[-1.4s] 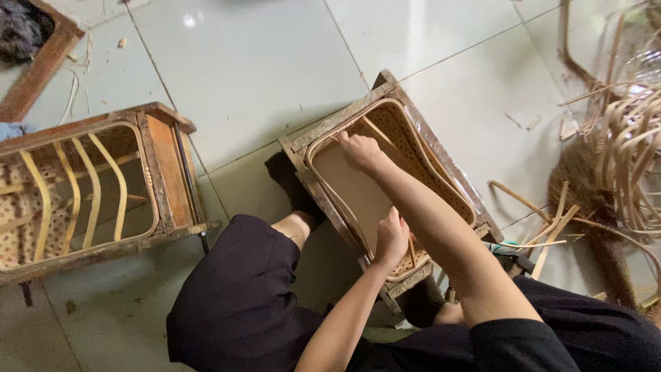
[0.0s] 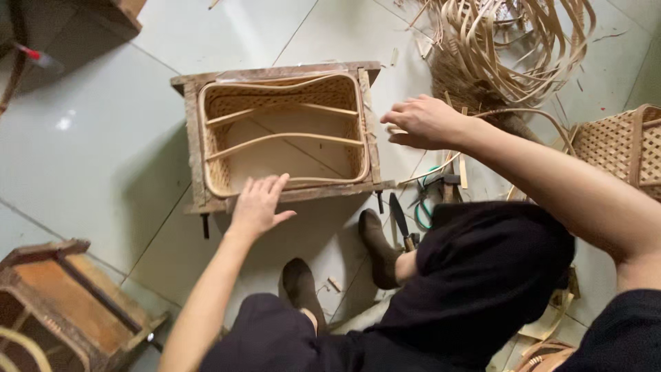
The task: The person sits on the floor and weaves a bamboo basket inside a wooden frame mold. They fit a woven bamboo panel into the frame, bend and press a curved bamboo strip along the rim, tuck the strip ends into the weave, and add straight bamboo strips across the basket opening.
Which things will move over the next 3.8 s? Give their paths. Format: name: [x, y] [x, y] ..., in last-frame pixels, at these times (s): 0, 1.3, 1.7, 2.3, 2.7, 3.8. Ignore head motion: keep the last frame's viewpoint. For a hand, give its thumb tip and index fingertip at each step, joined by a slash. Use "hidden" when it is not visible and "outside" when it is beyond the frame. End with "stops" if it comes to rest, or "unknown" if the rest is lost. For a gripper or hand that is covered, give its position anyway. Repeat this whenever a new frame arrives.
wooden frame mold with woven basket: [282, 137] [284, 177] [286, 179] [285, 175] [285, 174] [288, 158]
short bamboo strip: hidden hidden [354, 121] [338, 141] [338, 146] [345, 157]
curved bamboo rim strip: [279, 86] [279, 86] [279, 86] [279, 86] [279, 86] [275, 117]
left hand: [290, 212]/[282, 176] [336, 251]/[325, 224] [331, 251]/[326, 226] [332, 250]/[328, 227] [329, 253]/[327, 227] [300, 123]/[295, 118]
right hand: [391, 145]/[387, 126] [407, 98]/[405, 95] [344, 103]/[337, 111] [324, 116]/[320, 124] [319, 119]/[315, 130] [325, 135]/[329, 133]

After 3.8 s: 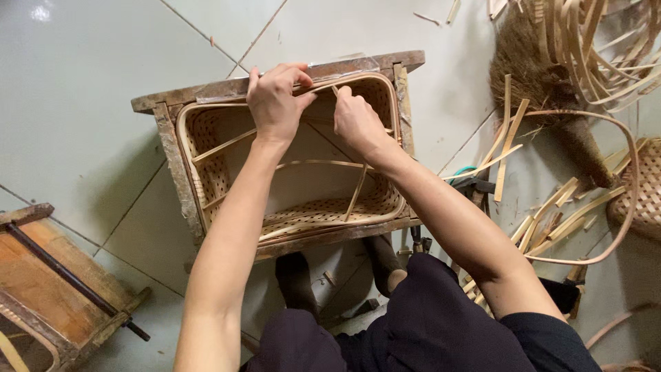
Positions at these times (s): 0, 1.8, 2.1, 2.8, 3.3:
short bamboo strip: [366, 163] [351, 164] stops
short bamboo strip: hidden [367, 160] [338, 159] [349, 160] [349, 160]
left hand: [313, 93]/[307, 87] [323, 247]/[309, 224] [320, 231]/[312, 227] [299, 92]/[294, 77] [295, 86]/[290, 83]
right hand: [342, 107]/[347, 105] [367, 84]/[361, 74] [335, 84]/[330, 85] [325, 100]/[332, 97] [324, 108]/[327, 103]

